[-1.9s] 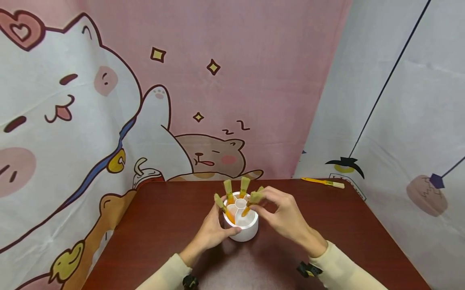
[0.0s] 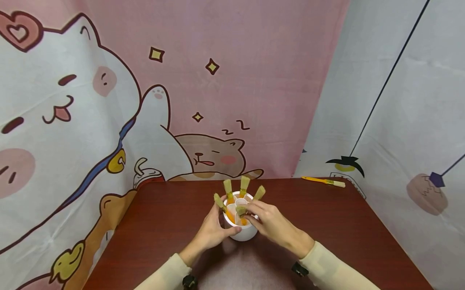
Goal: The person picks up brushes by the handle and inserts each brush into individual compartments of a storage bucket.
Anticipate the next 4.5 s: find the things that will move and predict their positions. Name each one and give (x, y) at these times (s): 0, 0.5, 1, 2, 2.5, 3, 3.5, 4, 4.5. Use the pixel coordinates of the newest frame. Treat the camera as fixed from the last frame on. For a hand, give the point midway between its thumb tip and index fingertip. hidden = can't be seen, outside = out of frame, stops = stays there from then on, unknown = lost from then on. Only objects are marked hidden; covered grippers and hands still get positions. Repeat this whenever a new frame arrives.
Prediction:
orange-handled paintbrush: (242, 215) (242, 217) (239, 220) (226, 213) stops
right hand: (247, 214) (249, 218) (246, 224) (255, 216) (269, 205) (282, 195) (293, 190) (302, 189) (315, 189)

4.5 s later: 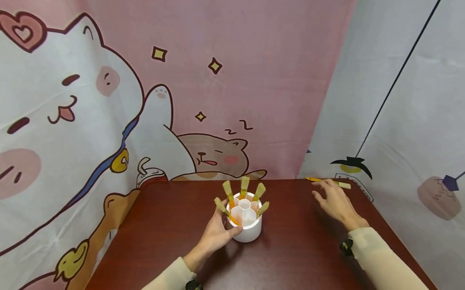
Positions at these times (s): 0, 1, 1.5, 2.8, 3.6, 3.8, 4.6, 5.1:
orange-handled paintbrush: (329, 182) (329, 182) (329, 182) (326, 189) (327, 194) (326, 195) (321, 191) (314, 189)
right hand: (319, 189) (329, 188) (330, 189) (333, 193) (338, 198) (337, 198) (329, 193) (322, 190)

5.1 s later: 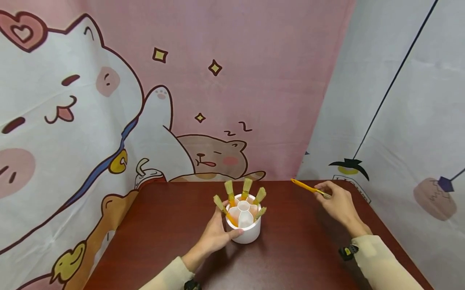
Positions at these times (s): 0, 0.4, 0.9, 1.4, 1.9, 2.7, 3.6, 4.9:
orange-handled paintbrush: (313, 190) (308, 188) (305, 188) (303, 186) (300, 186) (291, 190) (273, 197) (255, 205)
right hand: (321, 191) (318, 190) (313, 190) (311, 188) (307, 188) (299, 191) (280, 198) (261, 206)

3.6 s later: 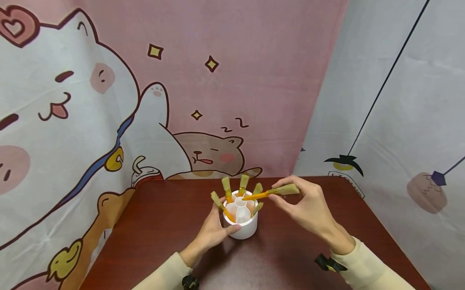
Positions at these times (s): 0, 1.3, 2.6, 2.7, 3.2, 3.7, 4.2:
orange-handled paintbrush: (270, 193) (252, 201) (244, 212) (244, 213) (243, 215) (243, 217) (240, 220)
right hand: (277, 194) (258, 202) (249, 214) (249, 215) (251, 217) (250, 219) (247, 221)

